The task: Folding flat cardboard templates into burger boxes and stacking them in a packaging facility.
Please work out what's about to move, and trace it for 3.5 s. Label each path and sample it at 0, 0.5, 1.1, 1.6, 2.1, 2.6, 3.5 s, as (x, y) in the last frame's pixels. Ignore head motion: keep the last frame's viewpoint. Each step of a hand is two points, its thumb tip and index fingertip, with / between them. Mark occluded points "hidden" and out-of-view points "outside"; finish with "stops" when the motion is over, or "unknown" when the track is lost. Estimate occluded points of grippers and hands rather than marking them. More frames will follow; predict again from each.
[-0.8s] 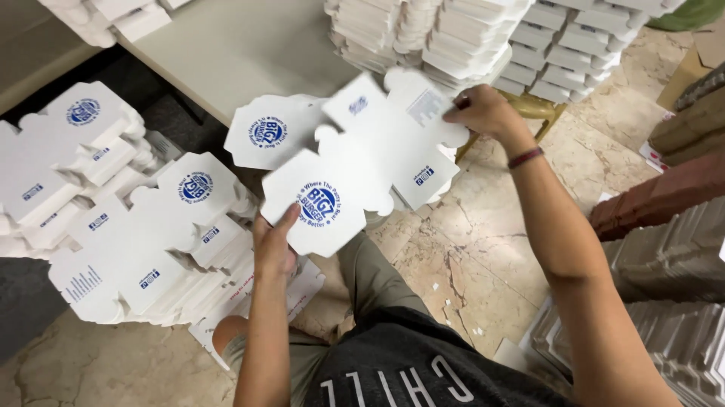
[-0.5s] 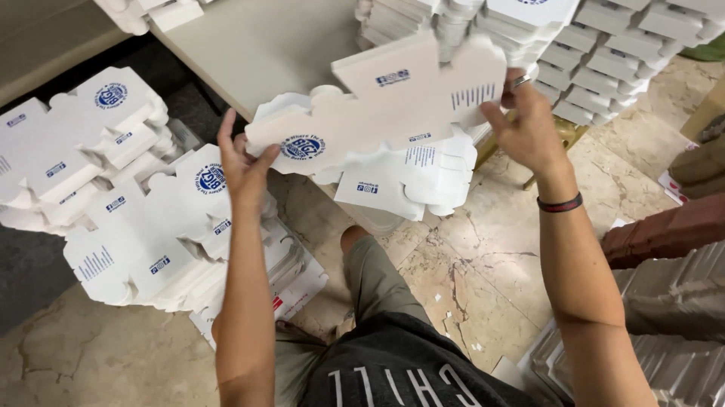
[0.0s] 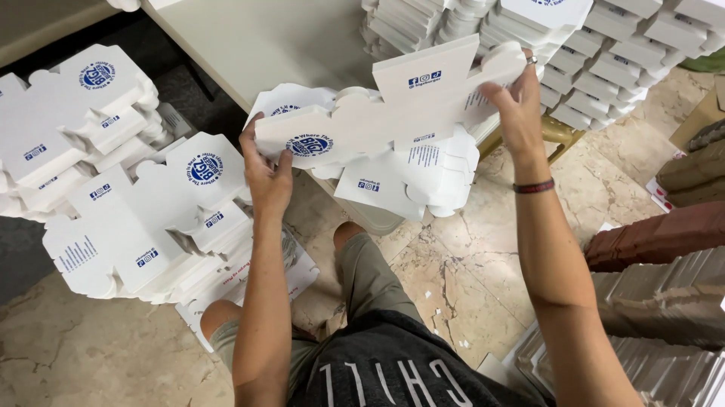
bunch of white cardboard burger box templates: (391, 113) (383, 123) (254, 357) (291, 352) (282, 369) (288, 378) (296, 375)
left hand: (286, 150)/(257, 117) (299, 170)/(295, 170) (135, 340)/(171, 306) (219, 404)/(234, 398) (200, 326)/(234, 335) (189, 367)/(223, 387) (191, 376)/(221, 399)
right hand: (488, 86)/(499, 63) (468, 87)/(485, 86) (266, 242)/(283, 261) (253, 309)/(281, 287) (234, 352)/(242, 322) (321, 363)/(306, 357) (315, 339)/(299, 343)

